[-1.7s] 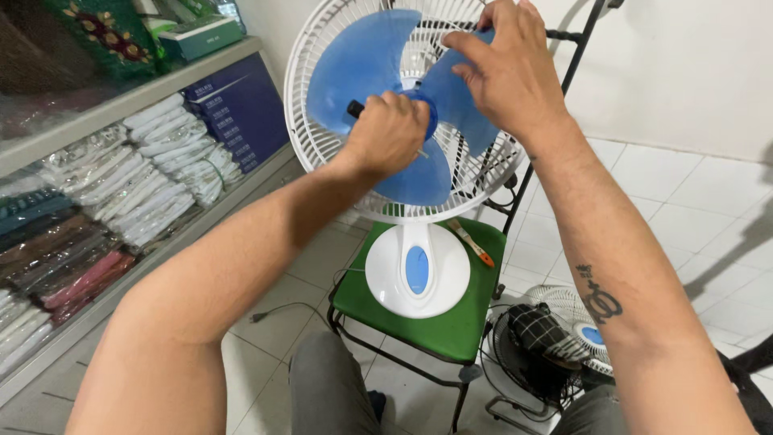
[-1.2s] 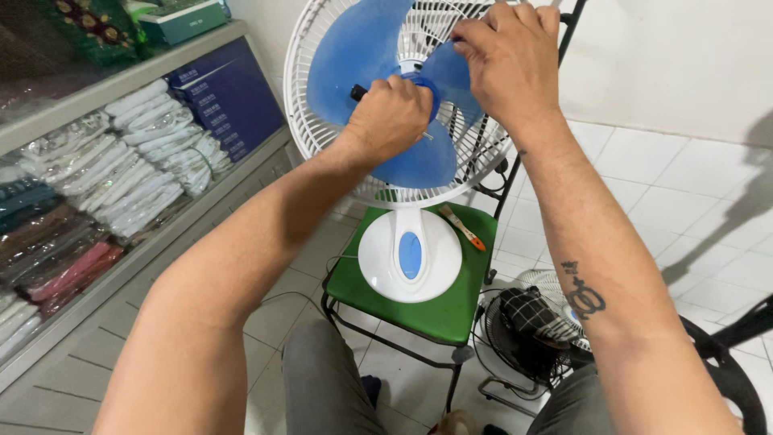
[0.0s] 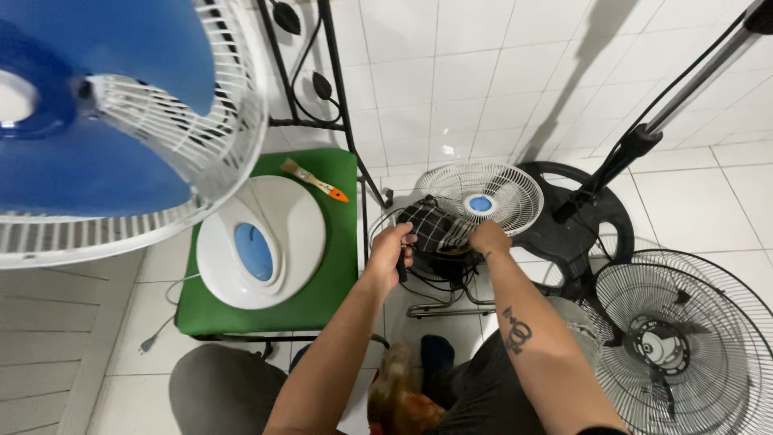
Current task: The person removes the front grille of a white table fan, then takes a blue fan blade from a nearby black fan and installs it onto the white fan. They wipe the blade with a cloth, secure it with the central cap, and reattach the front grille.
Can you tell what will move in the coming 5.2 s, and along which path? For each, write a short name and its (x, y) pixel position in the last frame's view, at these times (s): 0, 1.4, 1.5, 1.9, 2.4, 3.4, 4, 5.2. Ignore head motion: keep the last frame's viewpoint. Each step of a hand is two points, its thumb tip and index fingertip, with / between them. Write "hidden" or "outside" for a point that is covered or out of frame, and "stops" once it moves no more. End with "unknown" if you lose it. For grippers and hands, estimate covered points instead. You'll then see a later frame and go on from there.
white front fan grille with blue badge: (481, 202) (461, 202) (461, 202) (461, 202) (475, 199) (430, 167) (430, 214) (401, 138)
black and white checkered cloth: (435, 227) (368, 184) (344, 176) (365, 268) stops
paintbrush with orange-tipped handle: (314, 180) (314, 180) (314, 180) (314, 180) (314, 180) (314, 180) (305, 183) (372, 195)
black-handled screwdriver: (401, 265) (368, 259) (364, 261) (365, 258) (385, 256) hidden (370, 234) hidden
left hand: (408, 227)/(407, 232) (374, 233)/(380, 230) (370, 233)/(374, 230) (369, 235)/(373, 227) (390, 233)/(393, 227) (392, 242)/(401, 235) (375, 231)/(387, 231) (332, 201)/(343, 190)
right hand: (472, 236)/(479, 234) (345, 114)/(344, 126) (300, 106)/(299, 116) (400, 134)/(401, 126) (478, 234)/(476, 230) (428, 286)/(415, 278) (318, 198)/(319, 189) (396, 212)/(391, 194)

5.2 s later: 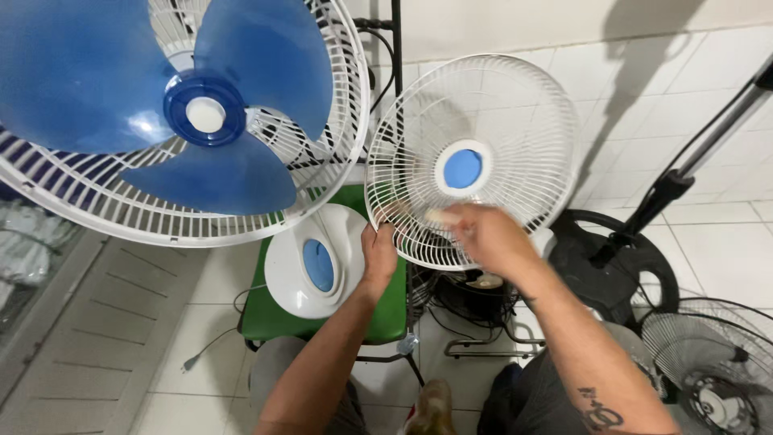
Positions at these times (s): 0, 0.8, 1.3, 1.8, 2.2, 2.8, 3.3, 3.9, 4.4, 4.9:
white front fan grille with blue badge: (469, 163) (484, 154) (473, 145) (477, 150) (470, 148) (483, 170) (484, 161) (482, 160) (470, 147) (490, 154)
paintbrush with orange-tipped handle: (429, 216) (487, 143) (454, 173) (485, 149) (534, 137) (506, 161) (495, 163) (466, 161) (563, 124) (518, 146)
left hand: (390, 221)/(400, 212) (386, 207)/(393, 187) (395, 208)/(395, 184) (395, 210)/(397, 187) (383, 215)/(391, 196) (386, 218)/(396, 194) (389, 216)/(400, 191) (386, 216)/(397, 193) (382, 217)/(396, 203) (392, 217)/(402, 190)
right hand: (455, 231)/(450, 215) (489, 162)/(500, 157) (471, 181)/(474, 176) (480, 165)/(482, 160) (535, 150)/(545, 148) (514, 169)/(518, 158) (513, 165)/(508, 150) (493, 178)/(484, 163) (567, 143)/(572, 129) (529, 161)/(531, 144)

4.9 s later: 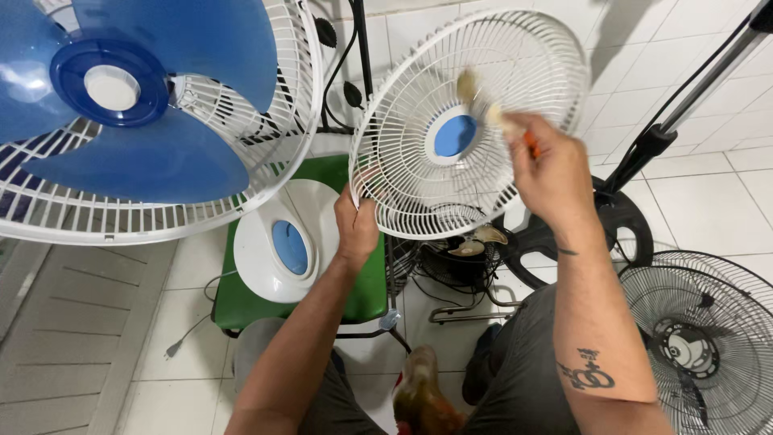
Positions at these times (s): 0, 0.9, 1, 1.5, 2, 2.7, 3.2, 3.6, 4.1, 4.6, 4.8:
white front fan grille with blue badge: (464, 127) (499, 109) (495, 119) (451, 149) (444, 175) (439, 176) (430, 178) (498, 160) (493, 142) (463, 140) (438, 125)
paintbrush with orange-tipped handle: (496, 116) (579, 115) (578, 124) (584, 152) (483, 175) (508, 147) (500, 154) (577, 136) (588, 121) (551, 122) (529, 128)
black-handled screwdriver: hidden (371, 205) (375, 216) hidden hidden hidden hidden hidden hidden (374, 241) (375, 221)
left hand: (367, 198)/(376, 168) (390, 201)/(358, 162) (361, 180)/(379, 166) (330, 170)/(368, 177) (333, 171)/(373, 188) (317, 171)/(358, 190) (330, 174)/(364, 192) (469, 290)/(464, 285) (456, 278)/(429, 251) (382, 190)/(386, 189) (369, 176)/(376, 172)
right hand: (509, 132)/(511, 112) (646, 131)/(606, 118) (644, 137)/(605, 131) (601, 157)/(600, 144) (504, 172)/(504, 163) (520, 148)/(523, 148) (527, 150)/(526, 148) (662, 109)/(602, 124) (622, 147)/(613, 128) (579, 138)/(570, 134) (559, 126)/(552, 127)

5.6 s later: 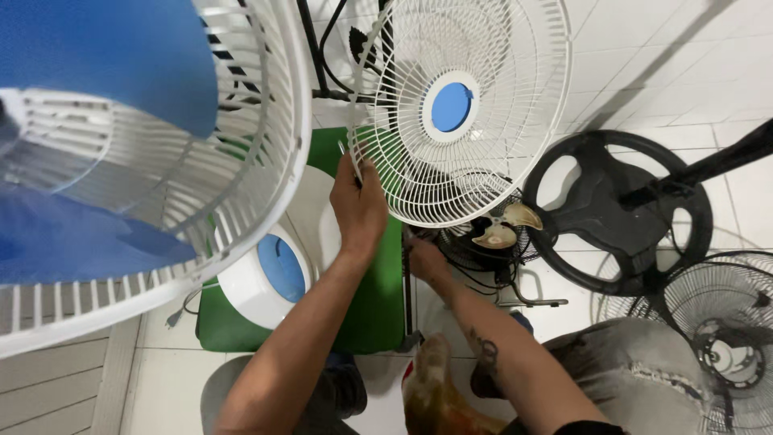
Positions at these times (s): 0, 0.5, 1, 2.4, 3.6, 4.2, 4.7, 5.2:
white front fan grille with blue badge: (458, 104) (456, 91) (452, 110) (475, 146) (504, 212) (473, 148) (469, 137) (447, 171)
black and white checkered cloth: hidden hidden (473, 264) (355, 267) (418, 217) (419, 263) (668, 129) hidden
paintbrush with orange-tipped handle: hidden hidden (479, 232) (539, 76) (421, 199) (434, 219) outside (661, 100)
left hand: (366, 160)/(370, 147) (363, 161)/(366, 143) (366, 165)/(373, 156) (378, 195)/(389, 192) (400, 216)/(414, 207) (365, 193)/(373, 173) (361, 194)/(369, 171) (341, 216)/(351, 196)
right hand: (407, 252)/(410, 245) (417, 226)/(413, 247) (498, 217)/(504, 221) (494, 146)/(520, 142) (455, 198)/(452, 188) (446, 248)/(454, 245) (714, 77)/(735, 81) (615, 126)/(620, 145)

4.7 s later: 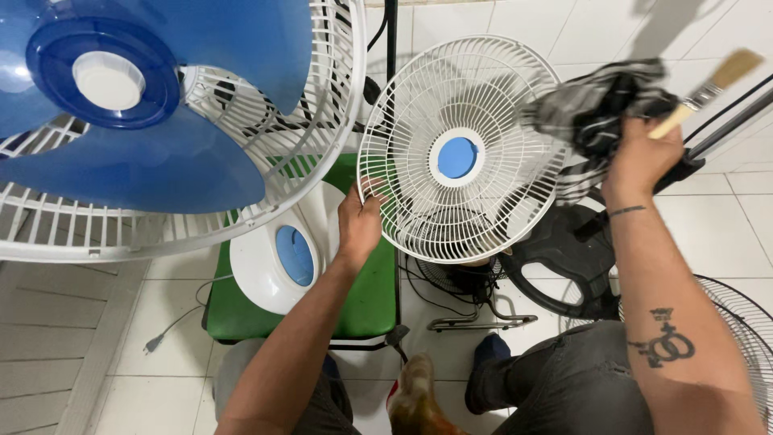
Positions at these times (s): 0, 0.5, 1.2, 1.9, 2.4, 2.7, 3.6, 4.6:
white front fan grille with blue badge: (461, 152) (444, 179) (537, 175) (371, 232) outside outside (58, 180) (3, 104)
paintbrush with orange-tipped handle: (698, 99) (598, 134) outside (683, 49) outside outside outside outside
left hand: (372, 197)/(379, 179) (354, 215)/(362, 199) (396, 320)/(357, 260) (173, 378)/(190, 350) outside outside outside outside
right hand: (630, 115)/(644, 118) (568, 152)/(572, 168) (723, 198)/(720, 196) (567, 64)/(542, 83) outside/(321, 6) outside/(331, 2) (320, 86)/(376, 82) outside

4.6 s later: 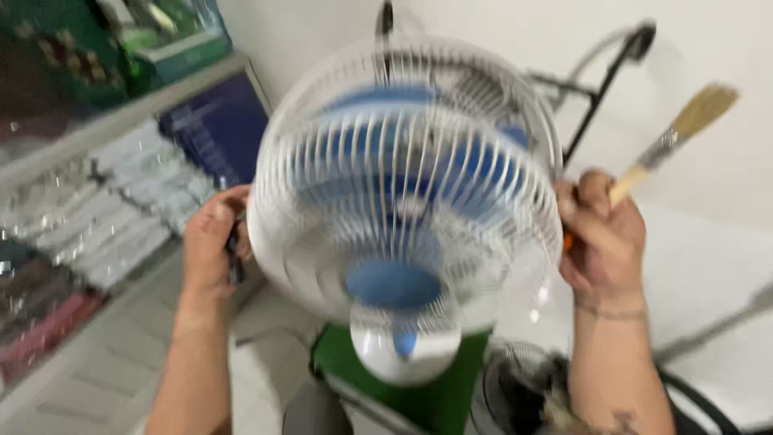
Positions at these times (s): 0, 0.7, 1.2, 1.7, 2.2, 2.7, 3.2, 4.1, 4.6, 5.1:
white front fan grille with blue badge: (405, 224) (416, 96) (437, 135) (446, 161) (428, 165) (430, 159) (432, 137) (452, 132) (409, 146) (397, 139)
paintbrush with orange-tipped handle: (655, 155) (583, 11) (684, 31) (735, 63) (679, 64) (666, 66) (682, 33) (718, 2) (728, 25) outside
black-handled screwdriver: (234, 254) (252, 84) (244, 132) (214, 199) (216, 216) (230, 203) (220, 180) (195, 163) (208, 242) (202, 236)
left hand: (230, 198)/(255, 188) (305, 76)/(297, 98) (286, 141)/(287, 157) (254, 156)/(259, 177) (255, 161)/(271, 172) (265, 160)/(277, 161) (260, 135)/(272, 137) (246, 117)/(257, 149) (200, 166)/(242, 184) (207, 176)/(238, 184)
right hand: (568, 202)/(598, 214) (532, 76)/(588, 61) (615, 92)/(675, 80) (652, 114)/(690, 120) (604, 113)/(636, 117) (596, 117)/(629, 119) (607, 90)/(640, 95) (646, 70)/(690, 64) (660, 82)/(689, 83) (624, 1)/outside

